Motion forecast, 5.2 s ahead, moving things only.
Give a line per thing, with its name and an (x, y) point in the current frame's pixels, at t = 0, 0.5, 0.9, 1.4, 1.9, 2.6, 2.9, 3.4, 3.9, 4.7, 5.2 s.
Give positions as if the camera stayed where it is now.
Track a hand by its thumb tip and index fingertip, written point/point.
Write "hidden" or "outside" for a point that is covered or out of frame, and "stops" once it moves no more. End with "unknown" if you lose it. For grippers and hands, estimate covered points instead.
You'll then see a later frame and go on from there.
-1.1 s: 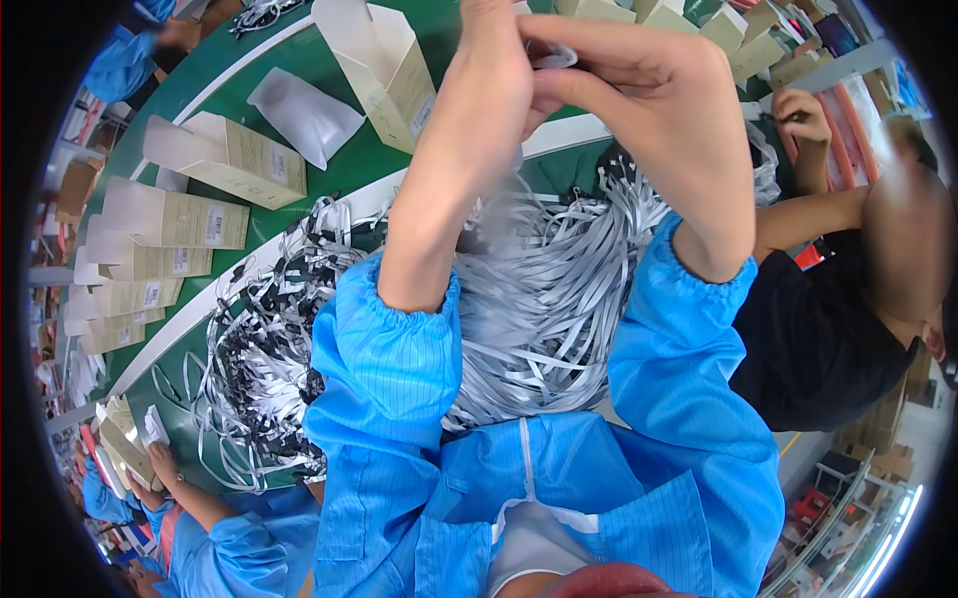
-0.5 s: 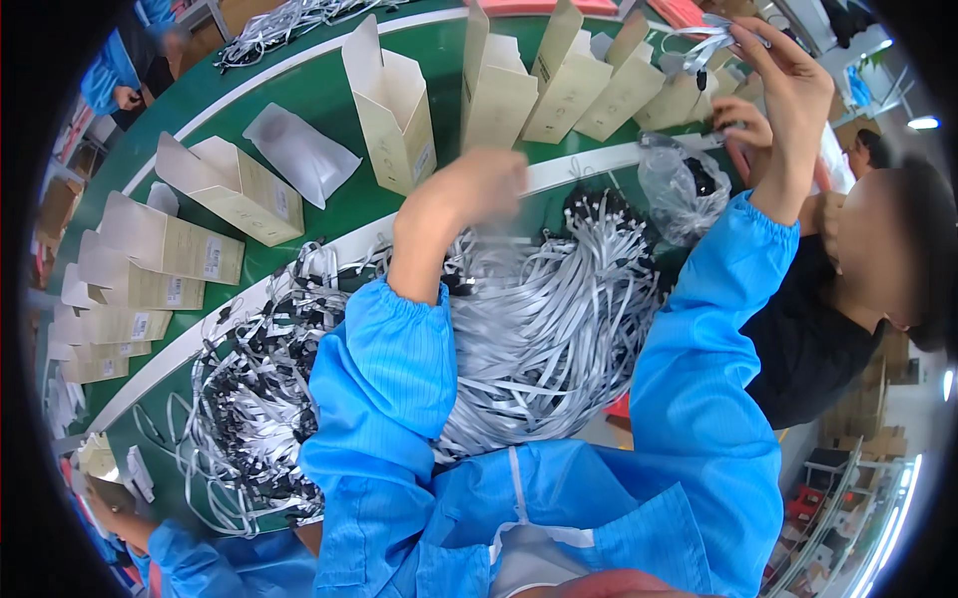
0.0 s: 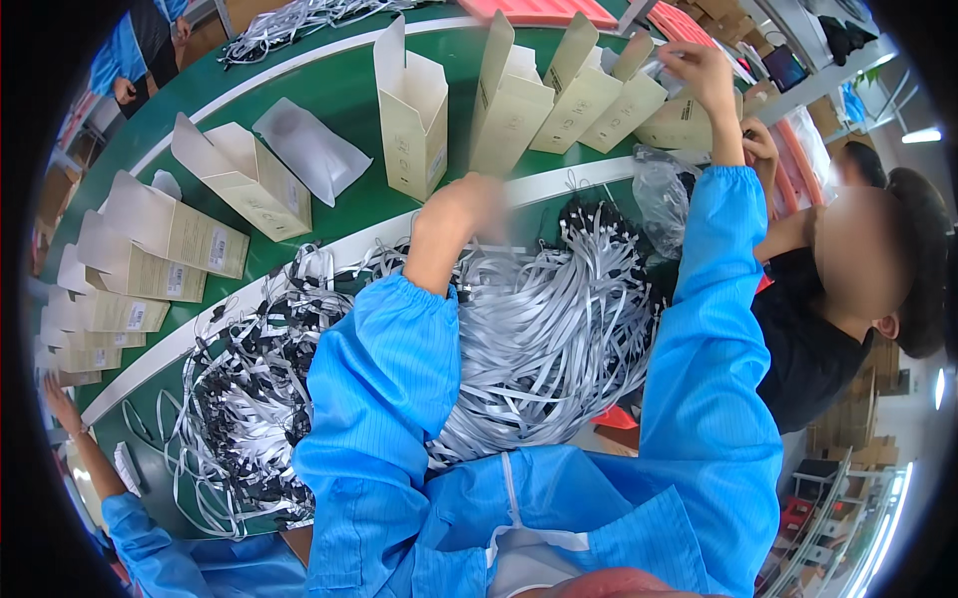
silver-grey lanyard strap: hidden hidden (505, 188) (638, 122) (577, 73) (566, 112) (641, 116) (717, 186) (763, 194) (850, 142) (524, 135)
left hand: (483, 240)/(484, 229) (510, 213)/(511, 202) (501, 184)/(497, 171) (599, 205)/(599, 159) (540, 106)/(545, 157) (532, 141)/(528, 138) (516, 237)/(524, 222) (566, 228)/(572, 189) (486, 217)/(487, 214) (644, 260)/(652, 170) (590, 194)/(578, 183)
right hand: (669, 48)/(667, 43) (703, 40)/(695, 52) (526, 211)/(522, 200) (674, 99)/(658, 120) (697, 80)/(698, 60) (658, 119)/(611, 112) (741, 54)/(729, 98) (836, 121)/(825, 140) (882, 159)/(866, 171) (839, 139)/(817, 125) (575, 120)/(566, 145)

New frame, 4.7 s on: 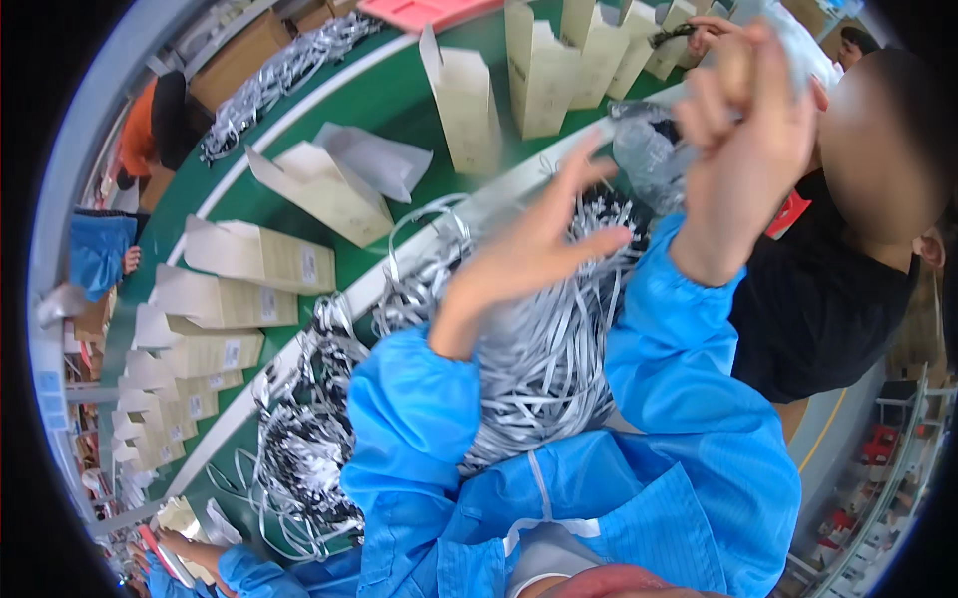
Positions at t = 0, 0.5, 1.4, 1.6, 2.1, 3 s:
silver-grey lanyard strap: (793, 45) (470, 157) (635, 152) (680, 43) hidden hidden
left hand: (624, 238)/(609, 145) (559, 187)/(546, 179) (579, 224)/(574, 222) (572, 247)/(570, 243) (566, 265)/(565, 259) (540, 274)/(538, 269)
right hand: (779, 46)/(749, 40) (510, 127)/(517, 150) (673, 108)/(648, 125) (721, 5)/(695, 15) (620, 5)/(620, 12) (572, 75)/(582, 73)

